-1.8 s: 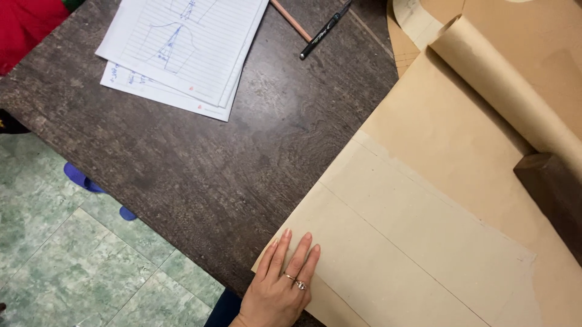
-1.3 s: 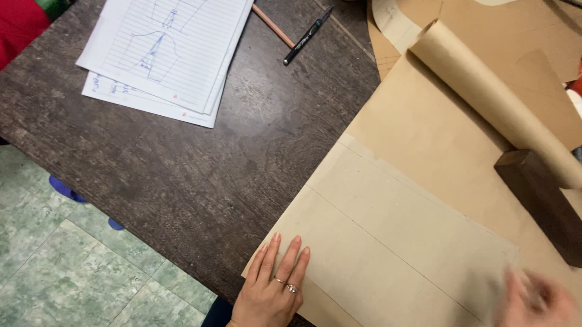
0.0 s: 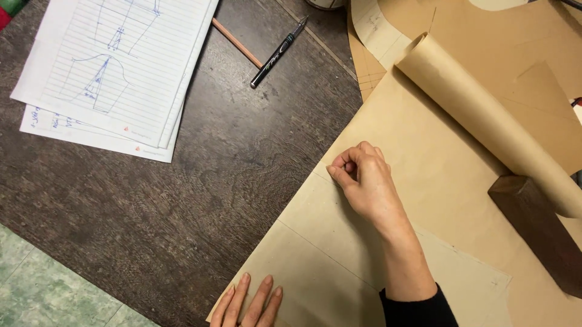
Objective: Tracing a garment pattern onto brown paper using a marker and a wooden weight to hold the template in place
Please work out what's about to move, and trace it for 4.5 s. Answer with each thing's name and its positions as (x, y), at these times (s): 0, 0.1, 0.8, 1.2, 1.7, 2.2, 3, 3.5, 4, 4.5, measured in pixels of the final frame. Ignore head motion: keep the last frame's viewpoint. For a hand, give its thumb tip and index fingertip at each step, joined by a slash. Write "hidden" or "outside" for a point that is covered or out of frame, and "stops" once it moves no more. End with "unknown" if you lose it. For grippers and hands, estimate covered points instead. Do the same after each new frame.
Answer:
left hand: (276, 307)/(283, 285) (276, 307)/(283, 286) (273, 314)/(284, 287) outside/(280, 299) outside/(279, 300) (307, 303)/(291, 269) (327, 295)/(303, 252) (336, 317)/(341, 244) (356, 324)/(343, 248) (349, 317)/(343, 242)
right hand: (333, 167)/(336, 173) (333, 167)/(336, 173) (333, 170)/(338, 174) (306, 227)/(323, 195) (297, 253)/(322, 195) (300, 248)/(324, 193) (292, 244)/(321, 189) (396, 300)/(429, 276) outside/(438, 306) (525, 252)/(572, 236)

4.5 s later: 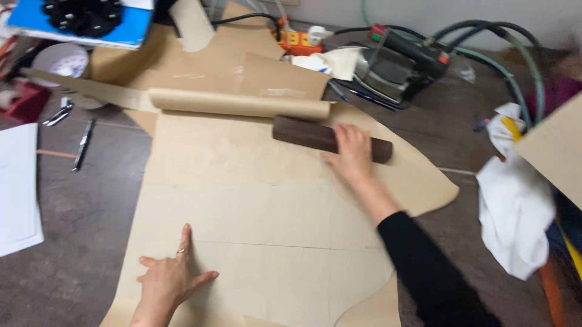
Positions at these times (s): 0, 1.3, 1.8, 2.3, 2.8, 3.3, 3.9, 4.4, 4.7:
dark wooden block weight: (331, 139) (282, 240) stops
blue and clear ballpoint pen: (337, 90) (337, 90) (337, 90) (330, 85) (297, 179) (185, 168) (166, 165) (143, 164) (136, 170)
right hand: (322, 158)/(331, 130) (283, 258)/(287, 227) (338, 133)/(338, 133) (339, 96)/(340, 94) (283, 193)/(284, 187) (179, 179)/(176, 175) (167, 175)/(166, 173) (144, 176)/(142, 174) (138, 179)/(135, 178)

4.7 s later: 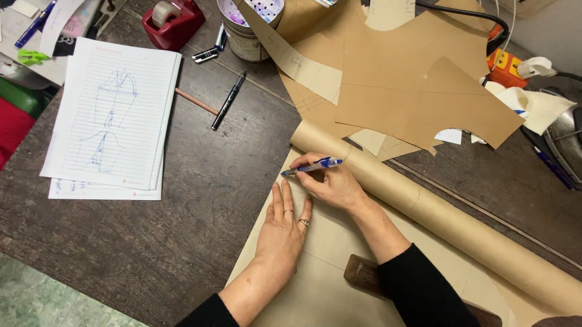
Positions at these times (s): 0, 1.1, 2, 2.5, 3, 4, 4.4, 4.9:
blue and clear ballpoint pen: (313, 167) (311, 166) (339, 178) (306, 162) (333, 190) (355, 177) (351, 177) (365, 184)
left hand: (297, 226)/(309, 198) (300, 227)/(318, 200) (300, 224)/(317, 199) (301, 227)/(316, 205) (302, 235)/(312, 207) (305, 225)/(318, 196) (307, 223)/(330, 199) (307, 223)/(330, 202)
right hand: (299, 173)/(293, 168) (298, 171)/(291, 167) (323, 183)/(318, 175) (292, 167)/(285, 163) (320, 192)/(317, 186) (335, 179)/(328, 176) (330, 180)/(325, 177) (342, 187)/(338, 183)

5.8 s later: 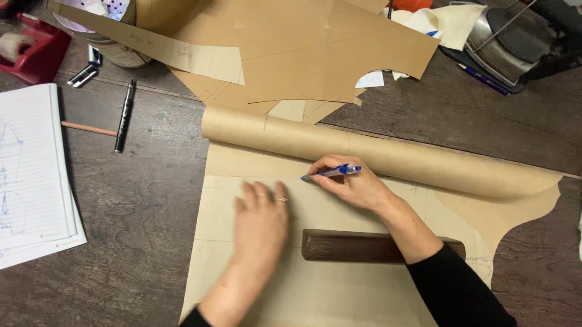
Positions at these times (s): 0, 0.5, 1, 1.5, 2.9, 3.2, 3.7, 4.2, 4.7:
blue and clear ballpoint pen: (332, 173) (329, 172) (370, 173) (355, 175) (303, 93) (289, 81) (288, 89) stops
black marker pen: (125, 116) (125, 116) (125, 116) (125, 116) (125, 116) (125, 116) (113, 128) (246, 171) (232, 165)
left hand: (274, 207)/(279, 188) (349, 223)/(329, 198) (346, 220)/(331, 191) (287, 199)/(291, 187) (278, 216)/(282, 192) (279, 221)/(282, 192) (280, 226)/(284, 203) (272, 217)/(258, 190) (280, 219)/(247, 187)
right hand: (314, 179)/(310, 174) (314, 179)/(310, 174) (355, 178)/(352, 174) (354, 180)/(357, 185) (307, 100)/(302, 103) (250, 79)/(244, 68) (123, 116)/(122, 115) (232, 176)/(227, 171) (223, 173)/(214, 168)

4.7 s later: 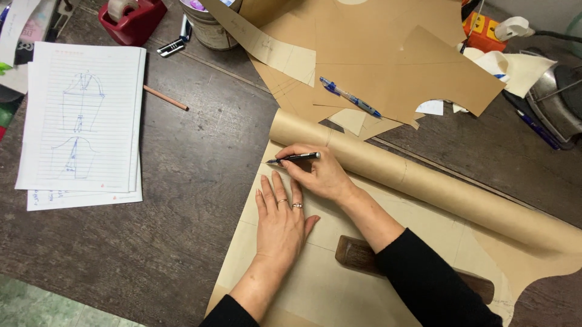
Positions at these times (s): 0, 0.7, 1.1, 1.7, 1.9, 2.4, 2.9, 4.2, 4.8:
black marker pen: (295, 158) (292, 161) (309, 166) (362, 179) (368, 182) (370, 183) (415, 195) (462, 206) (435, 198)
left hand: (318, 219)/(294, 182) (317, 220)/(304, 190) (319, 220)/(306, 184) (320, 221)/(306, 184) (319, 221)/(306, 185) (318, 213)/(336, 192) (313, 211)/(335, 194) (397, 239)/(391, 215) (417, 252)/(398, 217)
right hand: (284, 164)/(277, 157) (283, 166)/(275, 160) (298, 171)/(291, 164) (349, 185)/(343, 178) (355, 188)/(350, 180) (356, 187)/(352, 181) (398, 199)/(393, 192) (444, 207)/(438, 202) (420, 201)/(414, 196)

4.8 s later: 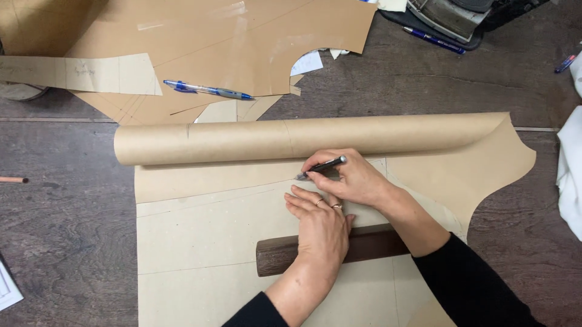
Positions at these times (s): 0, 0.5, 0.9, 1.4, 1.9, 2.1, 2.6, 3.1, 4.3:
black marker pen: (323, 167) (348, 160) (368, 156) (327, 165) (360, 159) (358, 160) (397, 150) (401, 150) (435, 171)
left hand: (350, 218)/(319, 190) (353, 216)/(331, 183) (354, 216)/(337, 181) (342, 208)/(320, 197) (337, 197)/(342, 182) (338, 197)/(343, 184) (345, 196)/(348, 176) (375, 208)/(368, 168) (366, 193)/(363, 181)
right hand: (312, 175)/(305, 172) (338, 168)/(330, 166) (355, 164)/(348, 162) (317, 173)/(309, 170) (347, 167)/(340, 163) (346, 168)/(339, 165) (382, 157)/(377, 155) (387, 156)/(382, 153) (418, 169)/(415, 161)

